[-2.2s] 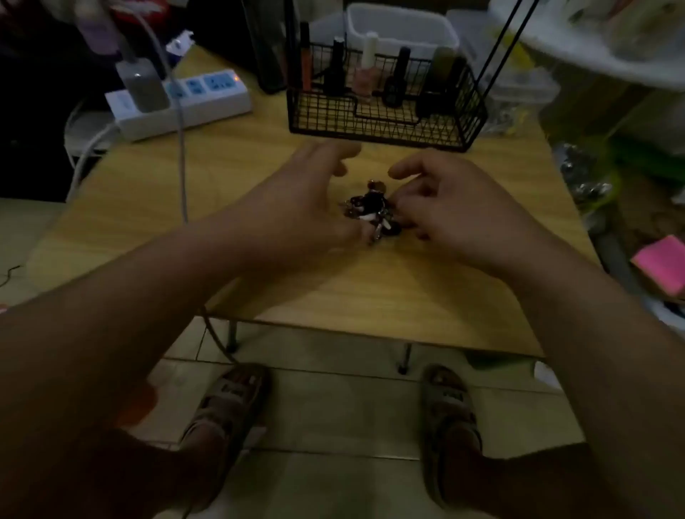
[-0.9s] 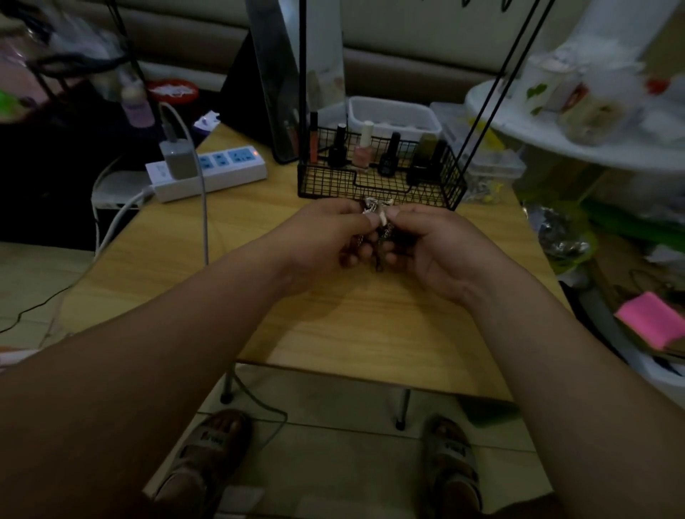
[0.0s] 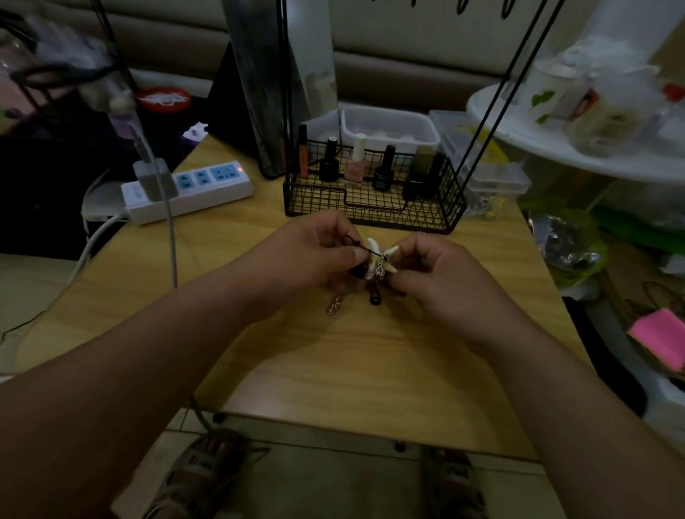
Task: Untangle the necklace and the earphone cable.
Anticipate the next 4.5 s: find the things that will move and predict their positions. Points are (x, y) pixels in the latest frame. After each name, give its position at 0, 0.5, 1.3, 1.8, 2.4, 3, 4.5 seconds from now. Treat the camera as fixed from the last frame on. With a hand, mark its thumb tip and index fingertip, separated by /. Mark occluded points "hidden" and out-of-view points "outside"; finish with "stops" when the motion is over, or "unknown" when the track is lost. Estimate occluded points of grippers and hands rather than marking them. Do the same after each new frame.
tangled bunch of necklaces and black cord: (371, 270) (379, 277) (387, 268) (420, 268) (413, 274) (362, 262) (345, 262)
left hand: (360, 255)/(357, 251) (343, 263)/(335, 260) (357, 252)/(360, 266) (350, 233)/(338, 258) (318, 231)/(313, 235) (358, 230)/(363, 233) (351, 237)/(356, 233)
right hand: (384, 275)/(384, 262) (385, 280)/(393, 263) (396, 260)/(388, 250) (430, 250)/(421, 246) (421, 254)/(409, 255) (393, 282)/(385, 257) (395, 264)/(390, 273)

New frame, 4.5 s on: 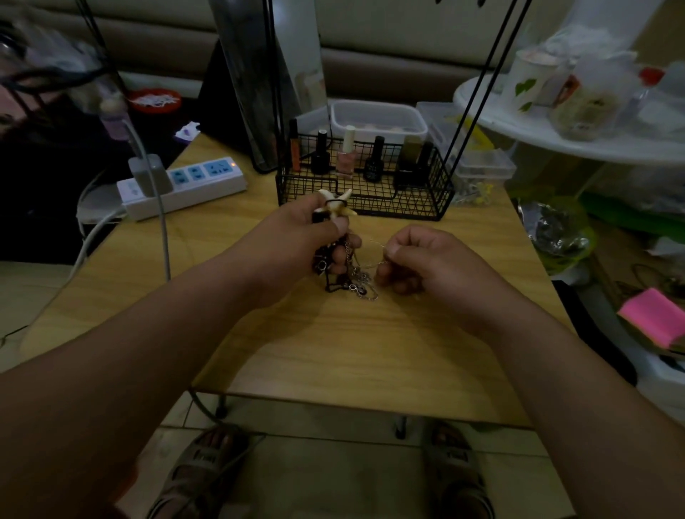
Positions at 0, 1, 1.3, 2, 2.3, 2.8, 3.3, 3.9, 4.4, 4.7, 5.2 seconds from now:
tangled bunch of necklaces and black cord: (338, 248) (346, 247) (367, 252) (379, 249) (390, 250) (360, 252) (325, 267) (311, 273) (324, 277) (326, 284) (332, 295)
left hand: (343, 223)/(347, 220) (343, 214)/(340, 223) (348, 242)/(336, 237) (343, 249)/(373, 246) (331, 251)/(356, 245) (370, 253)/(377, 227) (343, 224)/(349, 232) (342, 216)/(333, 238) (358, 214)/(360, 248) (342, 251)/(359, 252) (363, 271)/(364, 202)
right hand: (387, 248)/(382, 257) (381, 244)/(382, 268) (391, 220)/(401, 240) (396, 226)/(399, 225) (405, 237)/(407, 230) (384, 247)/(349, 233) (379, 265)/(360, 249) (390, 240)/(389, 259) (362, 260)/(353, 236) (383, 253)/(376, 257) (366, 241)/(363, 252)

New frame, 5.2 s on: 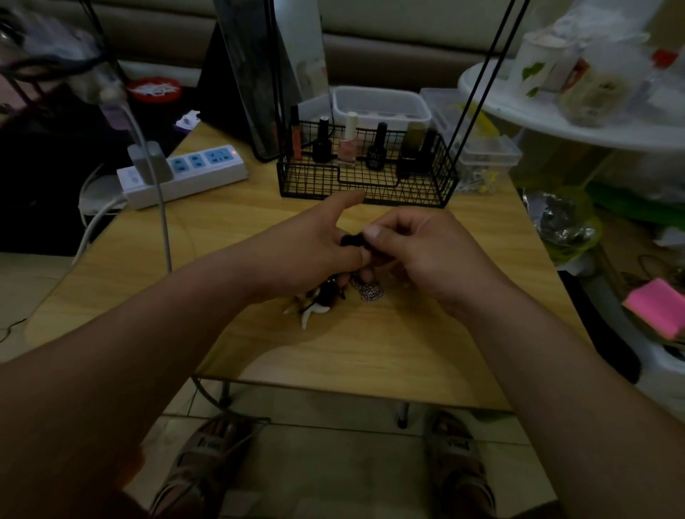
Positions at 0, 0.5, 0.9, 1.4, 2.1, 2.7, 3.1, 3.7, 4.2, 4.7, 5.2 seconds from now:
tangled bunch of necklaces and black cord: (334, 284) (363, 247) (357, 238) (378, 270) (376, 259) (369, 252) (368, 247) (352, 253) (345, 244) (338, 247) (327, 250)
left hand: (366, 259)/(367, 190) (371, 254)/(354, 251) (359, 251)/(350, 234) (385, 253)/(362, 233) (350, 233)/(353, 244) (366, 232)/(359, 223) (359, 251)/(366, 235) (364, 233)/(365, 237) (346, 234)/(363, 216) (345, 232)/(339, 225) (312, 228)/(334, 219)
right hand: (369, 228)/(366, 240) (423, 194)/(414, 206) (400, 194)/(392, 184) (389, 197)/(388, 172) (399, 208)/(392, 195) (367, 234)/(375, 239) (381, 224)/(381, 233) (389, 189)/(381, 222) (381, 230)/(371, 226) (370, 246)/(366, 256) (377, 244)/(388, 271)

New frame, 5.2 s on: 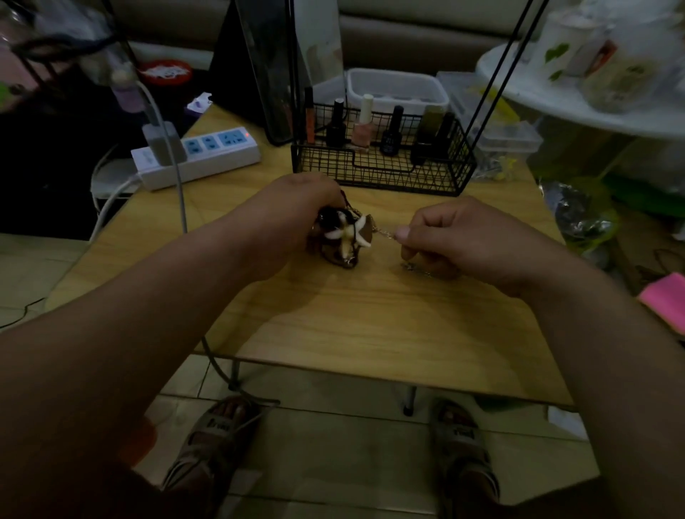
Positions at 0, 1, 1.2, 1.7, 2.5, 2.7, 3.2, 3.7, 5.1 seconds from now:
tangled bunch of necklaces and black cord: (342, 233) (360, 259) (352, 247) (349, 220) (324, 239) (319, 235) (355, 232) (377, 229) (359, 230)
left hand: (327, 212)/(351, 203) (377, 233)/(372, 237) (360, 204)/(363, 215) (353, 176)/(355, 189) (332, 212)/(350, 224) (324, 207)/(344, 216) (347, 224)/(370, 201) (359, 217)/(360, 202) (372, 194)/(360, 207)
right hand: (393, 228)/(404, 256) (399, 206)/(396, 216) (396, 210)/(383, 227) (396, 212)/(384, 222) (423, 215)/(415, 214) (432, 219)/(420, 235) (363, 231)/(370, 213) (394, 215)/(386, 201) (354, 257)/(344, 236)

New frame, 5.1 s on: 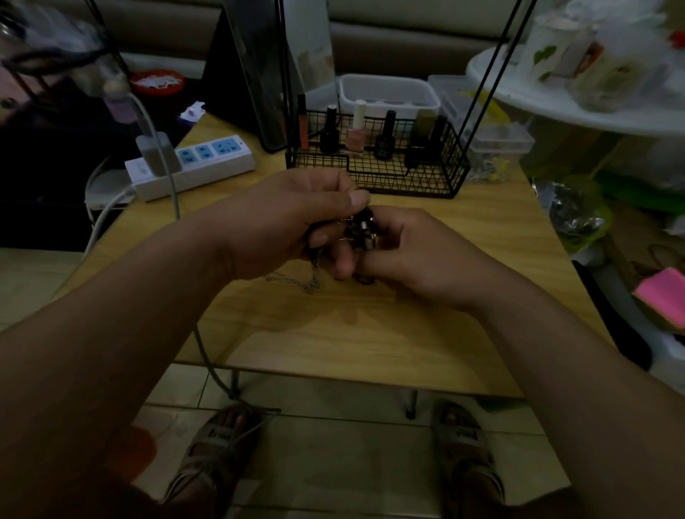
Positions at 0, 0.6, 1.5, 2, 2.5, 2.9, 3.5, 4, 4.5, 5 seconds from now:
tangled bunch of necklaces and black cord: (355, 235) (354, 226) (339, 211) (352, 232) (373, 229) (366, 236) (334, 239) (339, 236) (356, 189) (369, 250)
left hand: (368, 199)/(356, 213) (337, 196)/(334, 209) (320, 159)/(313, 170) (358, 169)/(354, 189) (365, 233)/(365, 235) (373, 220)/(376, 229) (355, 206)/(358, 199) (323, 200)/(344, 191) (337, 155)/(366, 140) (389, 254)/(386, 250)
right hand: (351, 263)/(341, 242) (398, 214)/(395, 239) (436, 282)/(434, 284) (359, 256)/(356, 213) (400, 203)/(399, 209) (389, 201)/(368, 210) (380, 238)/(371, 229) (389, 215)/(382, 221) (354, 240)/(352, 225) (400, 216)/(392, 227)

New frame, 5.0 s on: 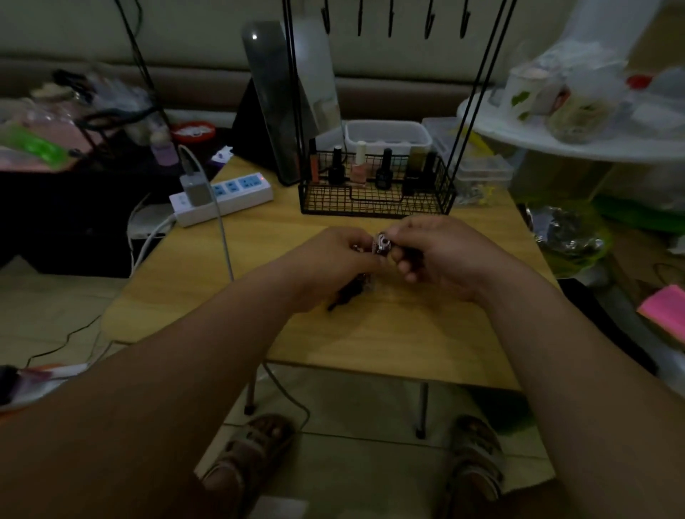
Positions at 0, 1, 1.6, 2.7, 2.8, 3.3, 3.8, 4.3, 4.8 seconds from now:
tangled bunch of necklaces and black cord: (366, 262) (356, 242) (347, 255) (370, 255) (371, 256) (366, 251) (366, 258) (367, 267) (369, 265)
left hand: (383, 265)/(381, 262) (351, 207)/(362, 222) (349, 248)/(362, 231) (360, 237)/(367, 237) (357, 239)/(362, 241) (352, 232)/(360, 236) (359, 242)/(367, 219) (357, 241)/(358, 241) (354, 232)/(362, 231)
right hand: (392, 233)/(385, 242) (356, 265)/(359, 253) (397, 243)/(388, 261) (383, 230)/(380, 244) (384, 228)/(379, 246) (390, 206)/(379, 231) (373, 245)/(371, 242) (377, 247)/(367, 255) (383, 237)/(371, 245)

